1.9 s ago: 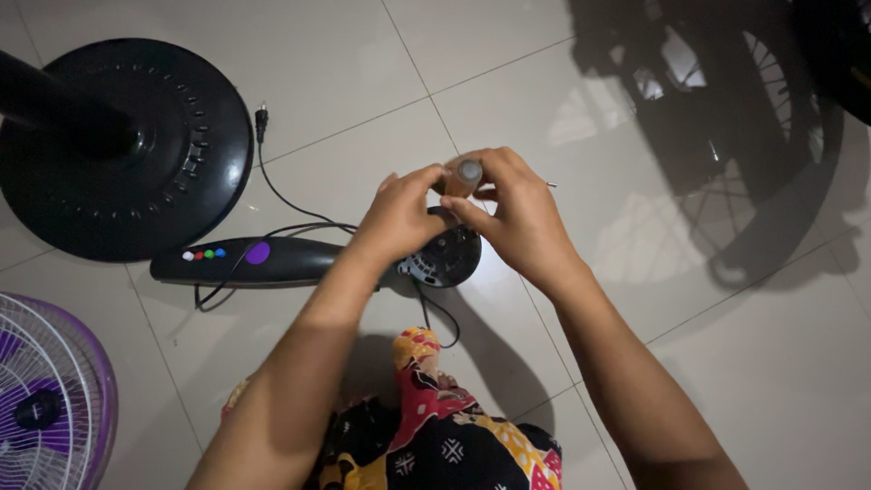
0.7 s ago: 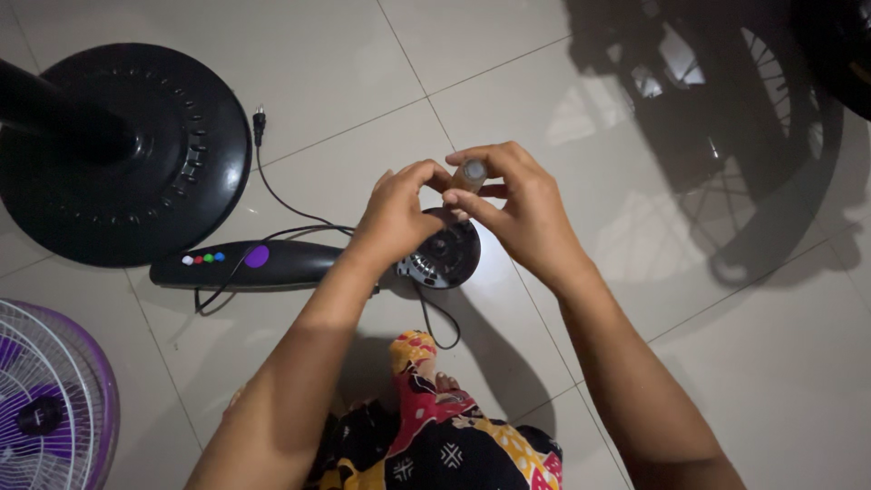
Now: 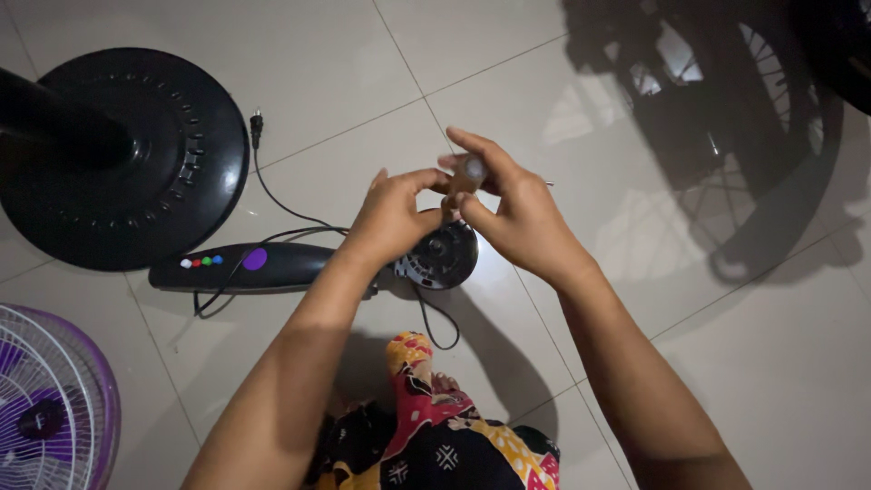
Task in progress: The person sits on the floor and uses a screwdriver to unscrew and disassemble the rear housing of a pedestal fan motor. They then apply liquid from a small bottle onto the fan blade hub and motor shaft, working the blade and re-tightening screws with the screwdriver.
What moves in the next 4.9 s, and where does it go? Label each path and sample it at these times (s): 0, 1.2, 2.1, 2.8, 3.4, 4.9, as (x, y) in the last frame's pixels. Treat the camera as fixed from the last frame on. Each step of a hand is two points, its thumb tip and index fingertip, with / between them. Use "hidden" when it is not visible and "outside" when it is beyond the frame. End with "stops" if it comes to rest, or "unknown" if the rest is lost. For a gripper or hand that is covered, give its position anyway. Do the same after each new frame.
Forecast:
right hand: (457, 199)/(450, 133) (443, 193)/(443, 142) (442, 194)/(443, 138) (435, 202)/(442, 136) (438, 189)/(443, 131) (437, 194)/(441, 139)

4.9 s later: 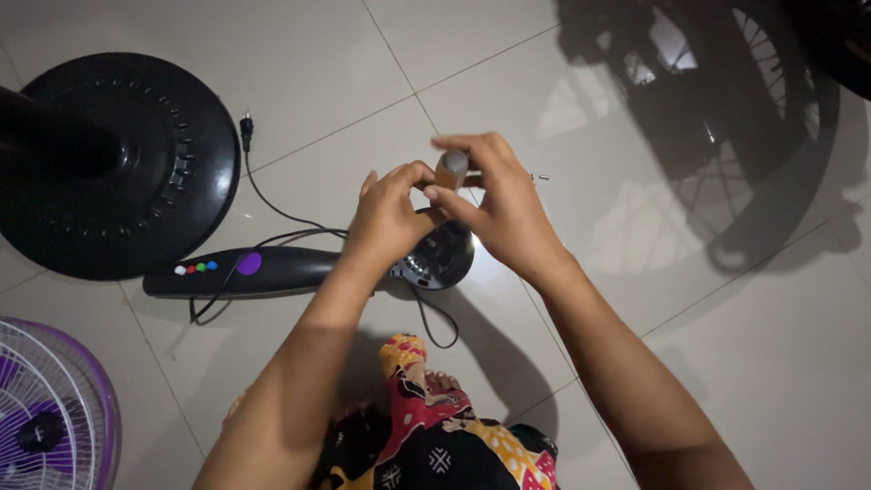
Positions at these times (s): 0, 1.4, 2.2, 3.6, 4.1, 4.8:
right hand: (432, 193)/(434, 137) (427, 196)/(425, 142) (437, 198)/(432, 131) (432, 191)/(439, 119) (431, 192)/(433, 115) (432, 186)/(431, 130)

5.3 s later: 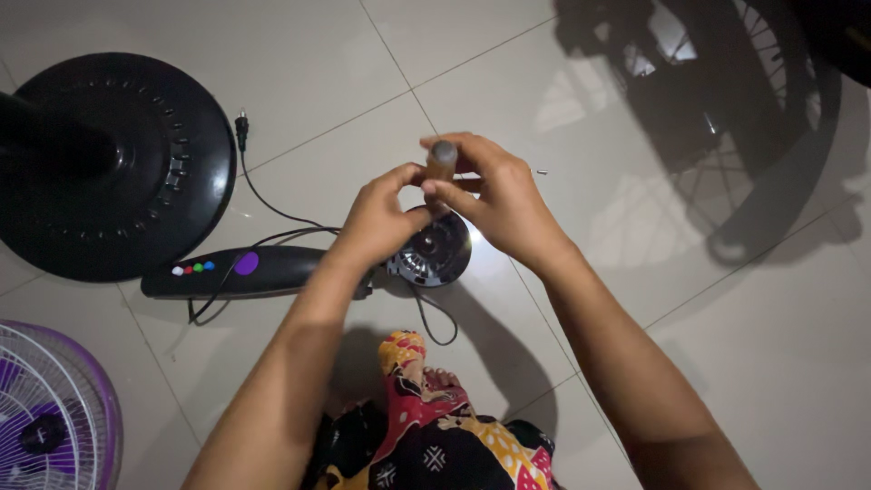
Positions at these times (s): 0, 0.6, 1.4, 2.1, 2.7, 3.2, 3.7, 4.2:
right hand: (426, 186)/(425, 141) (436, 182)/(436, 122) (432, 184)/(432, 135) (425, 188)/(435, 119) (428, 180)/(432, 124) (430, 188)/(428, 135) (434, 183)/(431, 125) (437, 177)/(442, 110)

